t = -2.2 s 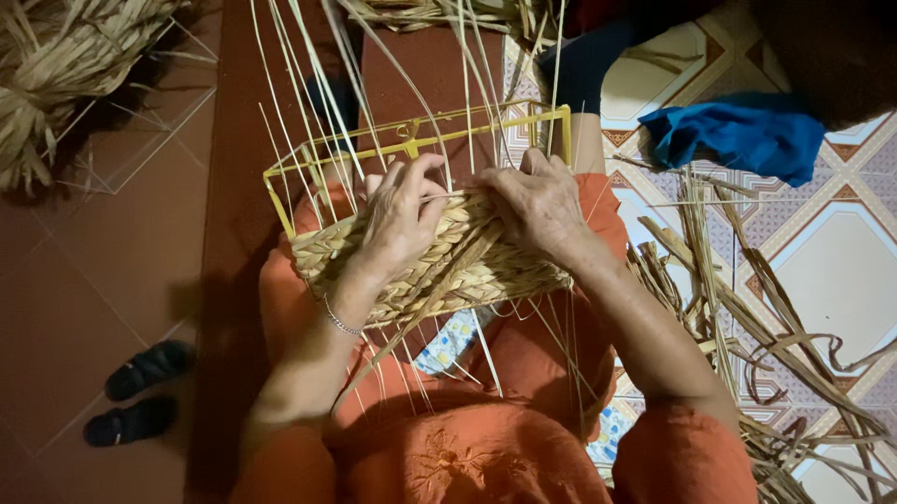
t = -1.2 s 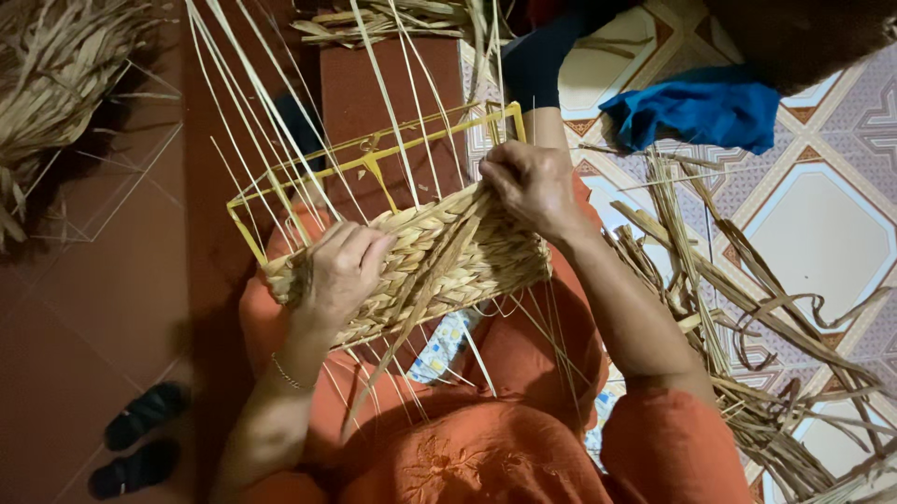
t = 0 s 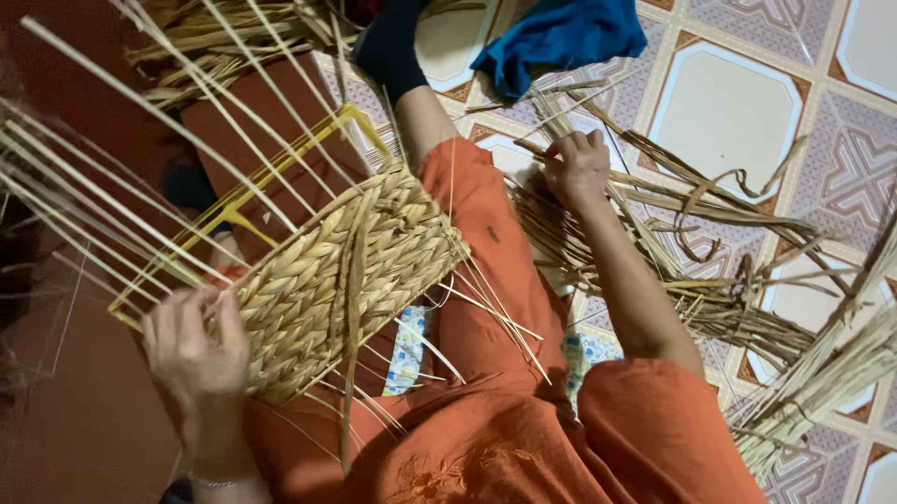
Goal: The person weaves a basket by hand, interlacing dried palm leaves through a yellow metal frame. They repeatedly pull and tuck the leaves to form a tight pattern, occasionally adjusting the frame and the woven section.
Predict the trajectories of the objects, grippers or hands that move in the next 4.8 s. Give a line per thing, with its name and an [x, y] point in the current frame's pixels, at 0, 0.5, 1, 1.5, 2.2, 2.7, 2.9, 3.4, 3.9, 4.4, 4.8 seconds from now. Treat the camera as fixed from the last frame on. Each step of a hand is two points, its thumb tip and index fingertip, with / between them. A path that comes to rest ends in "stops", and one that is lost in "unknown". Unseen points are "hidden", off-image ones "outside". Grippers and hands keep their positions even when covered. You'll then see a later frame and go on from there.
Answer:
woven basket on yellow metal frame: [320, 266] [273, 284] [283, 287] [264, 293] [277, 294] [281, 300] [279, 303] [273, 300] [285, 294] [276, 300] [282, 303]
dried palm leaf strip: [652, 189] [450, 255] [141, 449] [198, 310] [193, 318] [196, 322] [185, 327] hidden hidden hidden hidden
left hand: [221, 294]/[212, 298] [285, 283]/[294, 276] [123, 327]/[120, 331] [332, 204]/[326, 205] [293, 273]/[293, 260] [305, 215]/[307, 207] [292, 184]/[306, 195] [286, 262]/[269, 237] [271, 296]/[275, 284] [278, 252]/[279, 244] [250, 216]/[264, 217]
right hand: [545, 159]/[549, 155] [363, 276]/[372, 264] [334, 183]/[333, 177] [348, 207]/[344, 204] [331, 211]/[299, 197] [326, 202]/[325, 197] [322, 202]/[320, 198] [327, 220]/[310, 214] [306, 203]/[285, 192] [310, 218]/[305, 210] [304, 216]/[303, 209]

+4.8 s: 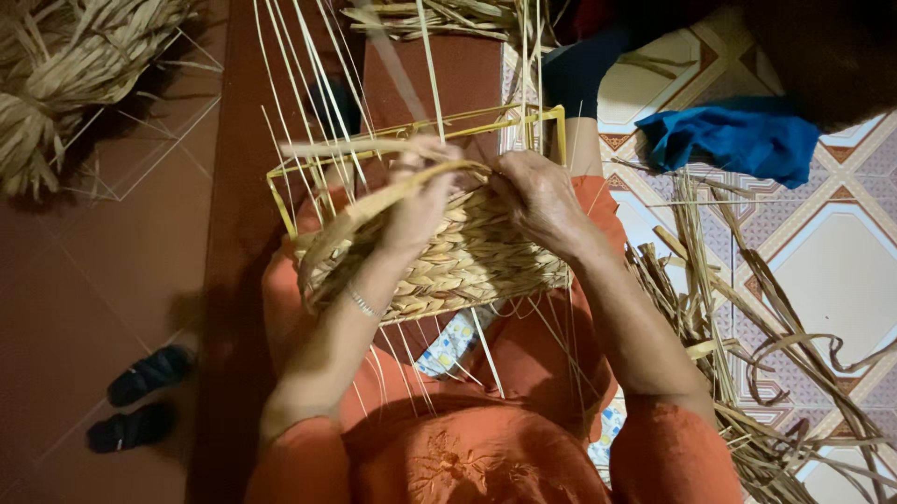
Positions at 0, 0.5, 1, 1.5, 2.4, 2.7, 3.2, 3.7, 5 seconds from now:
left hand: [451, 155]/[457, 161] [419, 207]/[413, 185] [436, 247]/[415, 214] [403, 209]/[404, 195] [420, 222]/[420, 200] [401, 220]/[398, 219] [407, 247]/[392, 231] [392, 213]/[393, 213] [403, 191]/[405, 160]
right hand: [493, 179]/[497, 173] [482, 202]/[481, 192] [468, 174]/[466, 155] [461, 187]/[468, 183] [464, 195]/[457, 193] [456, 182]/[462, 189] [468, 168]/[441, 160] [437, 182]/[441, 184] [452, 182]/[436, 154]

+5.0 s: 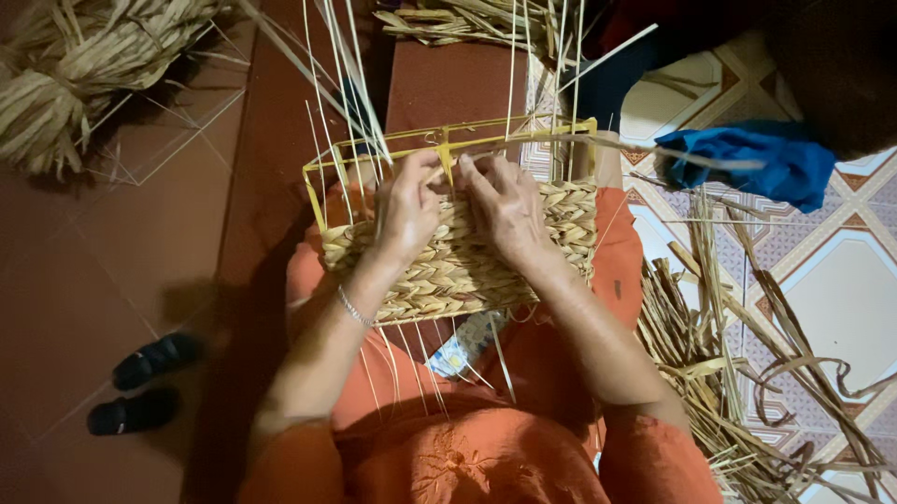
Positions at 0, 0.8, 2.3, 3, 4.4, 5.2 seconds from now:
left hand: [427, 191]/[433, 160] [354, 206]/[369, 201] [225, 226]/[246, 219] [345, 228]/[345, 225] [379, 213]/[370, 206] [339, 210]/[324, 217]
right hand: [478, 186]/[467, 156] [612, 178]/[613, 166] [597, 174]/[616, 163] [451, 198]/[438, 188] [441, 188]/[446, 192] [701, 235]/[701, 233]

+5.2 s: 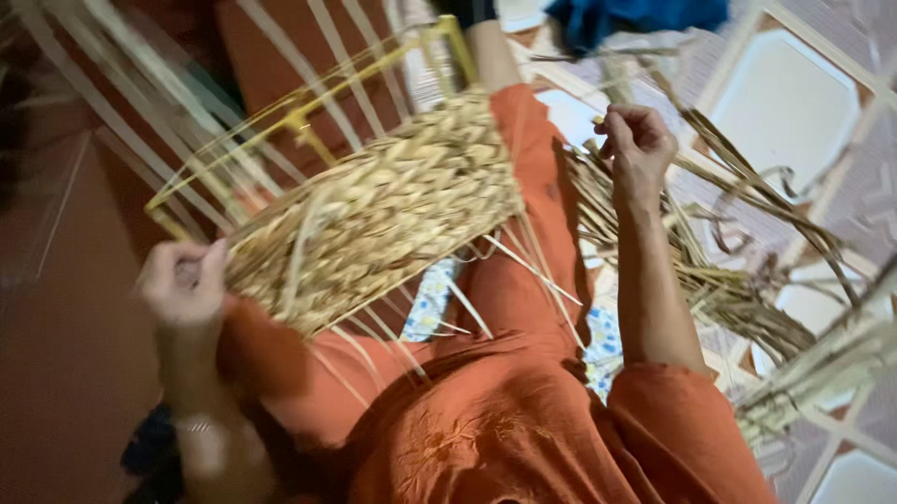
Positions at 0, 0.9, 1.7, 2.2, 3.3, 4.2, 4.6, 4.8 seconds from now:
woven basket on yellow metal frame: [357, 203] [380, 200] [364, 216] [357, 219] [348, 215] [363, 210] [362, 213] [367, 207]
dried palm leaf strip: [673, 210] [666, 230] [97, 359] [247, 239] [230, 240] [220, 206] hidden hidden
left hand: [218, 247]/[205, 262] [245, 227]/[232, 225] [178, 310]/[179, 309] [267, 209]/[262, 211] [230, 236]/[213, 242] [225, 229]/[274, 221] [245, 250]/[213, 228] [247, 256]/[229, 250]
right hand: [608, 120]/[607, 117] [573, 151]/[574, 148] [354, 196]/[353, 188] [338, 177]/[338, 183] [332, 201]/[288, 186] [312, 183]/[311, 187] [309, 201]/[302, 201] [300, 178]/[297, 166]

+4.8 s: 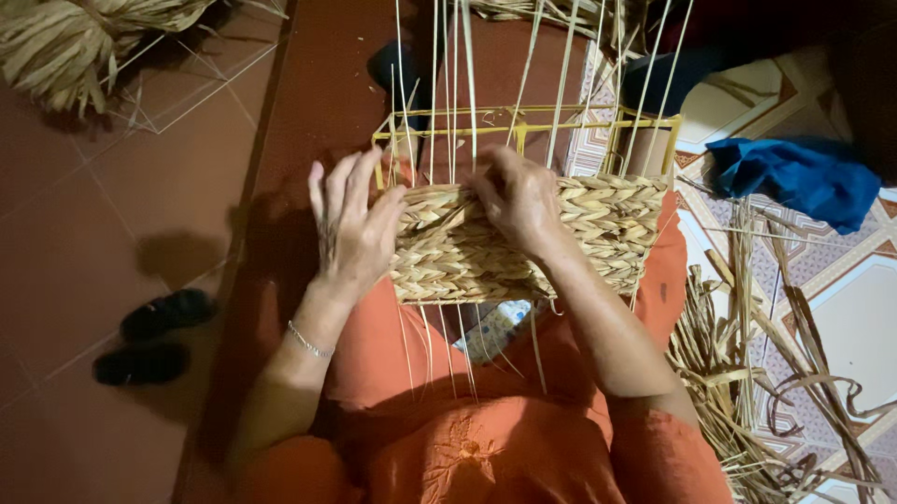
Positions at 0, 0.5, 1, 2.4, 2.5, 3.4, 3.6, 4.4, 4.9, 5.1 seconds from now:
left hand: [406, 211]/[401, 199] [409, 210]/[382, 200] [420, 209]/[424, 205] [360, 186]/[338, 159] [369, 199]/[358, 186] [408, 205]/[403, 197] [426, 167]/[427, 152] [381, 206]/[385, 190] [377, 199]/[372, 197] [374, 200]/[368, 200]
right hand: [477, 172]/[481, 161] [461, 197]/[453, 184] [472, 185]/[482, 193] [461, 173]/[462, 160] [459, 172]/[467, 145] [451, 181]/[452, 180] [449, 188]/[449, 181] [440, 191]/[433, 184] [507, 188]/[503, 169] [704, 221]/[704, 214]

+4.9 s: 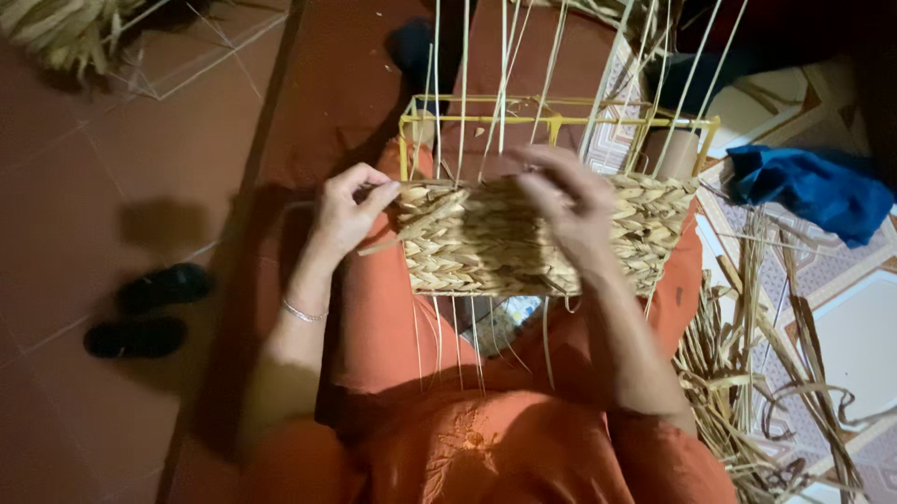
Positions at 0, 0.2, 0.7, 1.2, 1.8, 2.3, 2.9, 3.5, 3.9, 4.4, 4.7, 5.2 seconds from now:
woven basket on yellow metal frame: [547, 220] [537, 222] [531, 223] [540, 219] [540, 219] [540, 219] [540, 219] [540, 211] [529, 203] [537, 202] [539, 199] [542, 208]
dried palm leaf strip: hidden hidden hidden hidden [595, 305] [593, 308] [406, 237] [348, 185] [351, 179] [353, 172] [352, 169] [334, 147]
dried palm leaf strip: hidden hidden hidden hidden [635, 332] [633, 339] [716, 290] hidden hidden hidden hidden hidden
left hand: [395, 185]/[390, 184] [392, 187]/[384, 186] [361, 183]/[350, 187] [410, 214]/[413, 211] [476, 217]/[482, 216] [493, 244]/[489, 223] [206, 170]/[229, 163] [343, 157]/[337, 149] [432, 175]/[421, 174] [437, 176]/[442, 174] [421, 212]/[409, 193] [363, 154]/[376, 141]
right hand: [532, 184]/[529, 164] [720, 229]/[721, 222] [692, 308]/[696, 313] [683, 282]/[684, 278] [521, 271]/[531, 251] [530, 257]/[527, 239] [713, 290]/[711, 289] [508, 204]/[504, 177] [466, 180]/[470, 174] [467, 168]/[472, 160] [456, 161]/[448, 143] [447, 177]/[442, 166]

